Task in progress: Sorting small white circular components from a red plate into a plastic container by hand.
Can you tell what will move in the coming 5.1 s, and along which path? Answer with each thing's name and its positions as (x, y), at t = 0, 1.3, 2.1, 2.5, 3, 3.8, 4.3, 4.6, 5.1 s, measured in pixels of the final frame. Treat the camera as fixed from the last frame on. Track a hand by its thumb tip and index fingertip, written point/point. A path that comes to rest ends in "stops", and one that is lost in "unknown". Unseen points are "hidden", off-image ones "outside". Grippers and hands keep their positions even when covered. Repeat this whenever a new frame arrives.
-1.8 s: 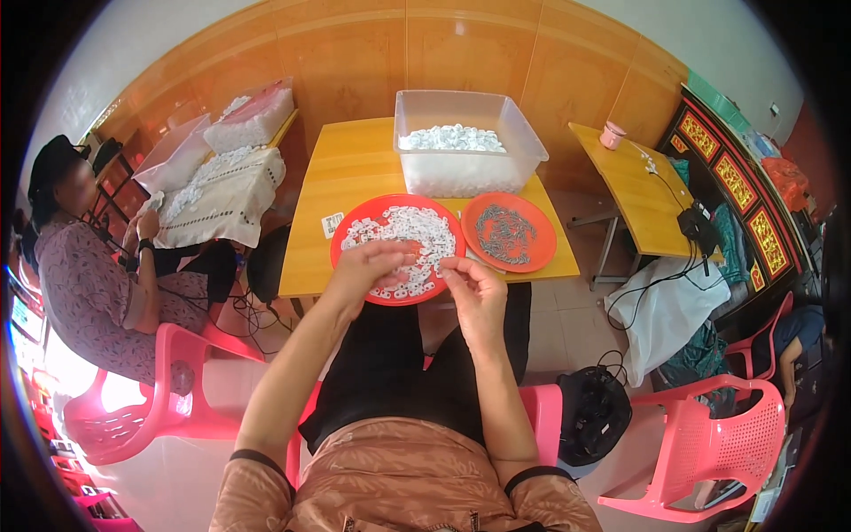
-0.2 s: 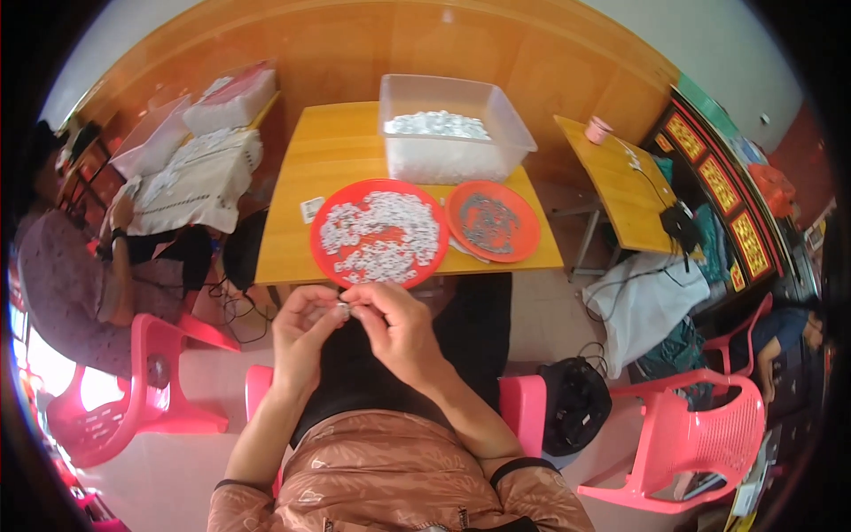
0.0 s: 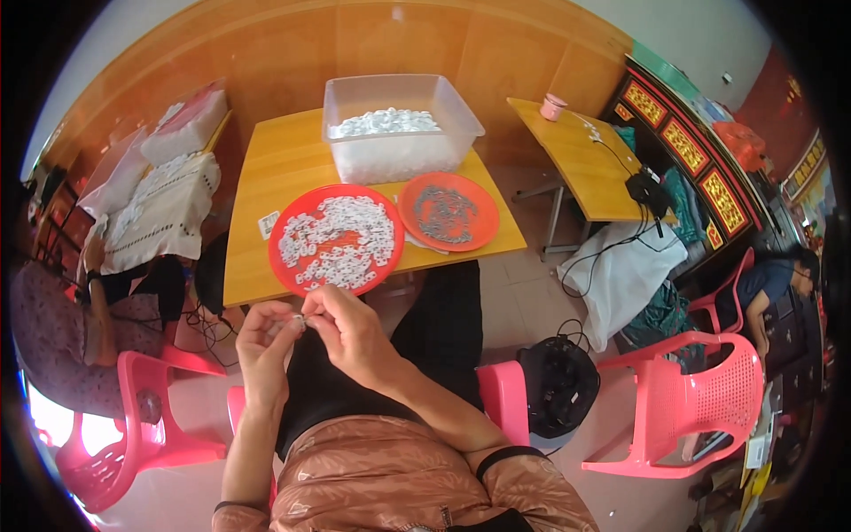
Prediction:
small white plastic insert: (299, 318) (297, 318) (301, 307) (300, 307) (307, 306) (304, 292) (319, 294) (321, 295) (324, 288)
white round plastic housing: hidden hidden hidden hidden hidden (314, 286) (333, 281) (330, 283) (325, 285)
left hand: (299, 324)/(289, 308) (296, 320)/(297, 314) (297, 309)/(299, 303) (297, 308)/(300, 302) (303, 305)/(307, 299) (295, 289)/(303, 284) (313, 293)/(316, 287) (314, 294)/(317, 287) (320, 295)/(319, 288)
right hand: (318, 315)/(317, 307) (314, 317)/(315, 314) (339, 261)/(338, 259) (335, 232)/(333, 231) (320, 253)/(322, 248) (322, 282)/(313, 273) (344, 283)/(341, 269) (341, 286)/(339, 271) (336, 291)/(331, 279)

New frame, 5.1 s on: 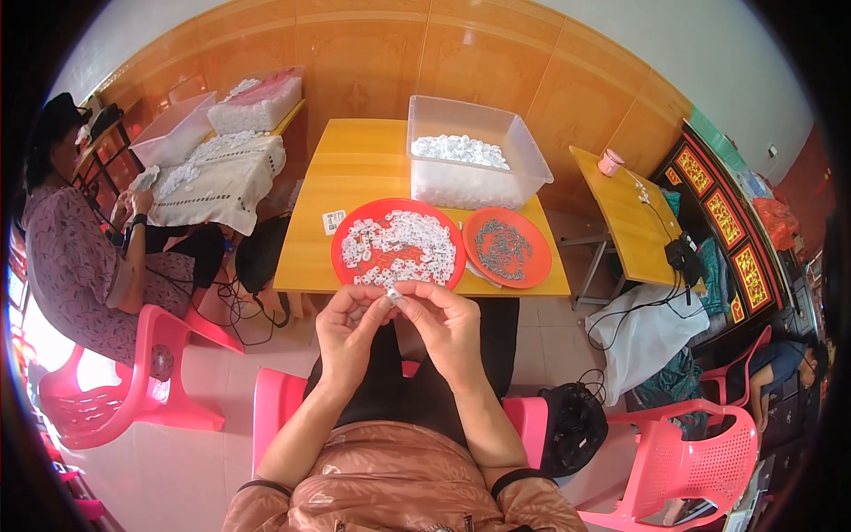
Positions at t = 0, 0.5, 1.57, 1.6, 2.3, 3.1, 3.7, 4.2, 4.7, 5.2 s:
white round plastic housing: (394, 293) (395, 310) (384, 310) (384, 309) (385, 309) (386, 315) (380, 305) (381, 304) hidden hidden
left hand: (386, 301)/(386, 294) (398, 319)/(405, 292) (388, 317)/(402, 301) (386, 316)/(401, 300) (382, 317)/(400, 297) (371, 314)/(403, 301) (364, 304)/(392, 290) (384, 307)/(398, 292) (323, 271)/(337, 259) (332, 274)/(340, 268)
right hand: (405, 300)/(401, 289) (410, 311)/(428, 298) (404, 308)/(418, 308) (405, 307)/(413, 307) (391, 321)/(391, 312) (383, 326)/(398, 317) (394, 313)/(390, 310) (401, 305)/(384, 319) (453, 193)/(441, 199) (416, 249)/(408, 247)

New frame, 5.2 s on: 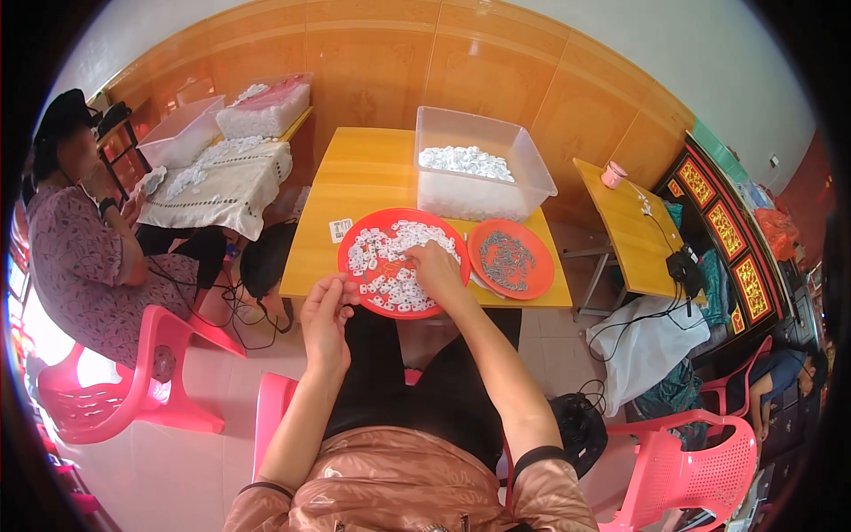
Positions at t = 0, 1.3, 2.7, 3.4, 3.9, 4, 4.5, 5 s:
small white plastic insert: hidden (383, 272) (367, 284) (389, 302) stops
left hand: (338, 281)/(346, 276) (370, 290)/(367, 277) (367, 289)/(367, 277) (386, 309)/(388, 293) stops
right hand: (421, 259)/(413, 257) (396, 273)/(397, 268) (414, 256)/(417, 253) (414, 310)/(413, 293) (413, 311)/(412, 287) (412, 311)/(412, 286) (412, 311)/(414, 296) (411, 311)/(418, 293)

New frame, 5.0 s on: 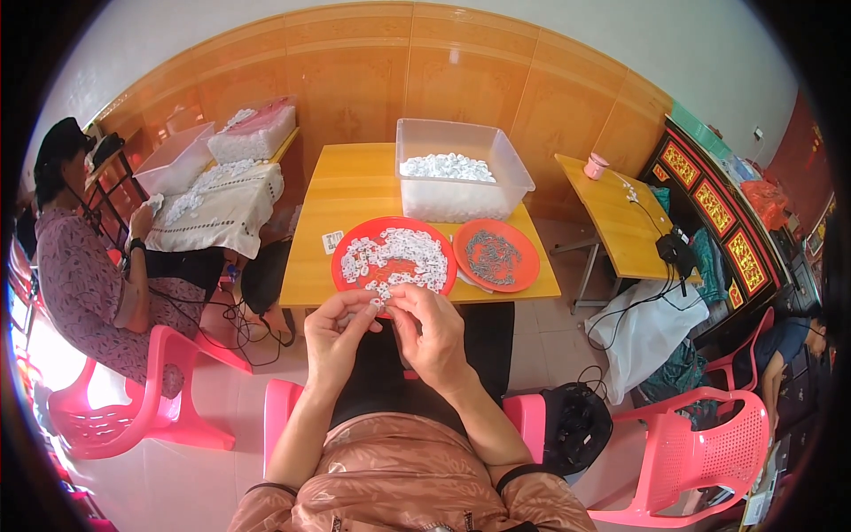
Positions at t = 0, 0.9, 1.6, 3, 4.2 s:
small white plastic insert: (378, 303) (379, 306) (381, 307) (384, 308) (336, 281)
left hand: (374, 308)/(376, 294) (379, 311)/(381, 298) (379, 311)/(382, 300) (382, 312)/(384, 303) (333, 285)/(336, 276)
right hand: (399, 307)/(402, 289) (401, 309)/(404, 289) (400, 311)/(404, 291) (400, 309)/(407, 296) (421, 287)/(416, 286)

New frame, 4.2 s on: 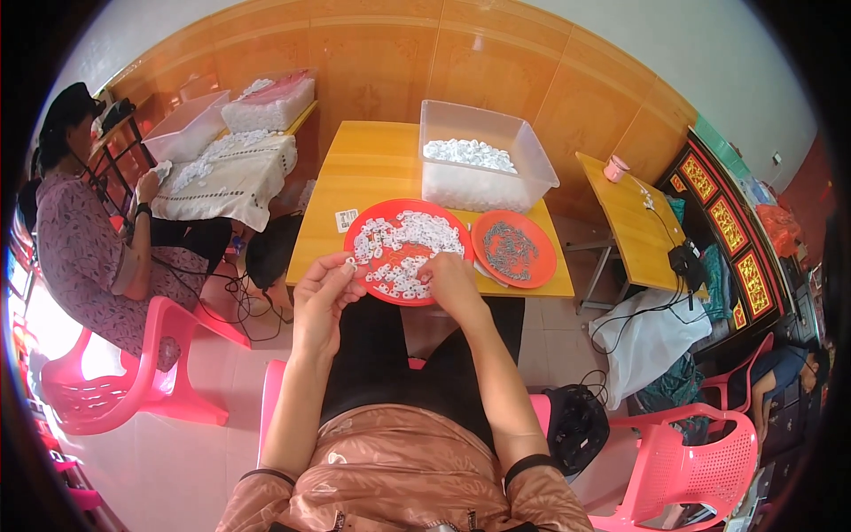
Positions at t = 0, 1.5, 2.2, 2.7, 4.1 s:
small white plastic insert: (351, 262) (348, 262) (354, 264) (358, 264) (383, 280)
left hand: (348, 266)/(351, 256) (345, 265)/(349, 256) (351, 269)/(353, 259) (355, 270)/(359, 261) (384, 285)/(384, 276)
right hand: (435, 274)/(430, 272) (429, 276)/(428, 274) (405, 269)/(405, 272) (395, 269)/(398, 267) (412, 281)/(414, 266)

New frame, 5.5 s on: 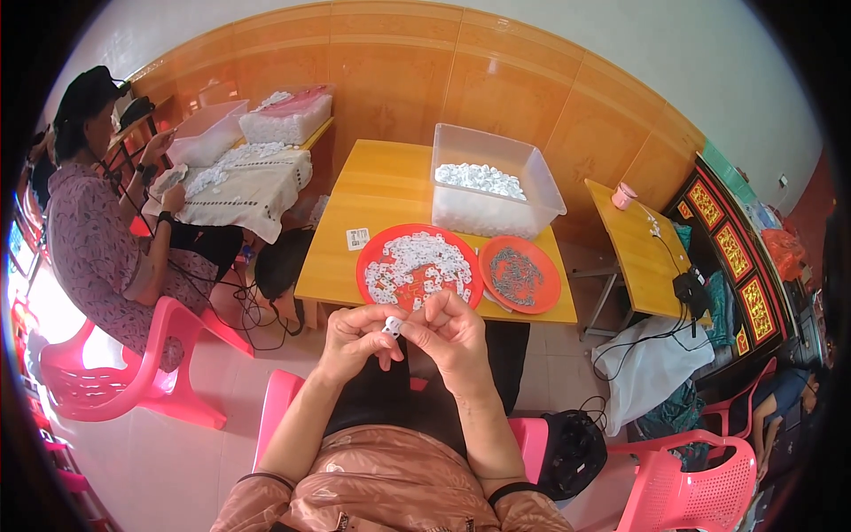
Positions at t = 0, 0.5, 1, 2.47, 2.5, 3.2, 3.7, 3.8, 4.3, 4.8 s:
left hand: (394, 336)/(404, 313) (397, 339)/(406, 320) (396, 336)/(406, 320) (404, 324)/(417, 311) (404, 321)/(417, 309) (399, 317)/(419, 306) (392, 319)/(415, 313) (391, 318)/(413, 314) (389, 314)/(415, 301) (384, 311)/(407, 308)
right hand: (410, 325)/(437, 321) (413, 330)/(449, 330) (416, 328)/(433, 326) (416, 325)/(407, 348) (418, 320)/(408, 340) (410, 332)/(416, 323) (399, 334)/(414, 327) (397, 334)/(411, 325) (396, 332)/(411, 324) (396, 328)/(404, 311)

